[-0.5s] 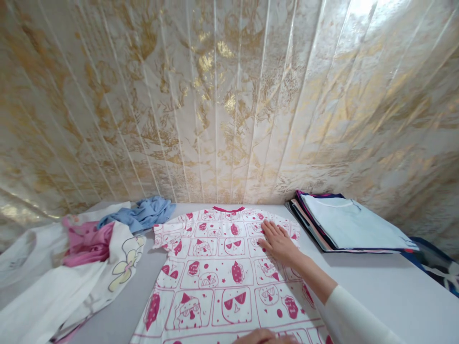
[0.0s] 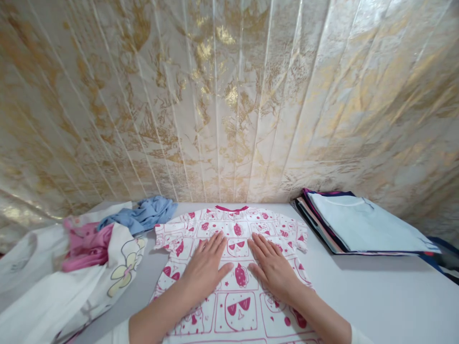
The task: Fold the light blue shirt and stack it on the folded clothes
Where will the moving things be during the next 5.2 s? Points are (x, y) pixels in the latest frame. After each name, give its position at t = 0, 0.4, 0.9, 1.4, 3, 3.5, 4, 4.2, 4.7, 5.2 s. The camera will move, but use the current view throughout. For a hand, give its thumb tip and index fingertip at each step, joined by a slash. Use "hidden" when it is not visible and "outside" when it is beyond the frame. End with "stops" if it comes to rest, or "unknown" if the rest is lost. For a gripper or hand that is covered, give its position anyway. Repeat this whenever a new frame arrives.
left hand: (236, 266)/(232, 242) (226, 224)/(224, 212) (230, 230)/(228, 217) (213, 223)/(209, 211) (201, 237)/(199, 223) (201, 236)/(199, 222) (188, 264)/(199, 242) (171, 312)/(178, 275) (183, 265)/(189, 245) (176, 299)/(176, 265)
right hand: (250, 264)/(248, 242) (249, 266)/(248, 242) (236, 244)/(235, 228) (251, 222)/(255, 211) unknown

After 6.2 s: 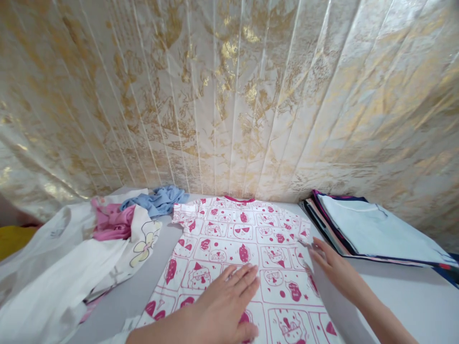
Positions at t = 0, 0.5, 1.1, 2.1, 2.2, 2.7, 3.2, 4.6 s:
left hand: (261, 335)/(263, 283) (320, 322)/(310, 276) (242, 227)/(244, 221) (235, 216)/(235, 206) (233, 214)/(233, 205) (215, 216)/(214, 204) (205, 246)/(202, 228) outside/(189, 294)
right hand: (310, 250)/(309, 240) (292, 221)/(294, 214) (259, 225)/(259, 215) (243, 220)/(243, 210) (240, 217)/(239, 208) (258, 217)/(260, 207) (277, 265)/(277, 244) outside/(229, 300)

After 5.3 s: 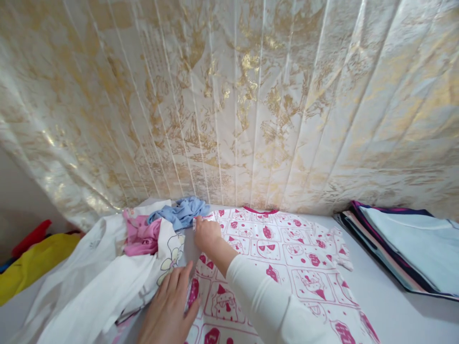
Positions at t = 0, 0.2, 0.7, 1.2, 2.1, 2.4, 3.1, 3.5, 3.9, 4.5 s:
white T-shirt with pink cartoon print: (265, 275) (268, 276) (274, 278) (277, 281) (276, 280) (277, 280) (277, 281) (277, 279) (277, 284) (277, 287)
left hand: (193, 293)/(193, 264) (193, 293)/(194, 286) unknown
right hand: (197, 234)/(199, 221) (214, 217)/(214, 207) (252, 232)/(247, 221) (261, 245)/(257, 231) (260, 222)/(260, 215) (257, 231)/(261, 215) (259, 235)/(267, 218) (269, 252)/(267, 225) (258, 262)/(248, 258) (249, 257)/(243, 260)

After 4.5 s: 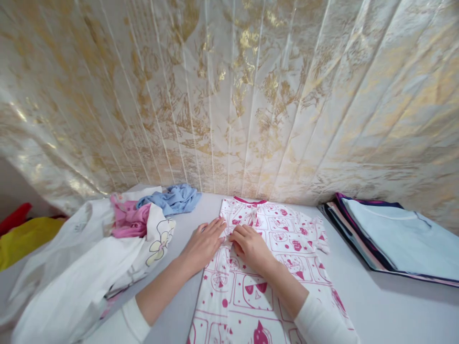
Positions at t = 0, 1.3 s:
white T-shirt with pink cartoon print: (261, 268) (267, 292)
left hand: (223, 237)/(228, 225) (213, 263)/(226, 244)
right hand: (237, 241)/(231, 244) (242, 271)/(237, 251)

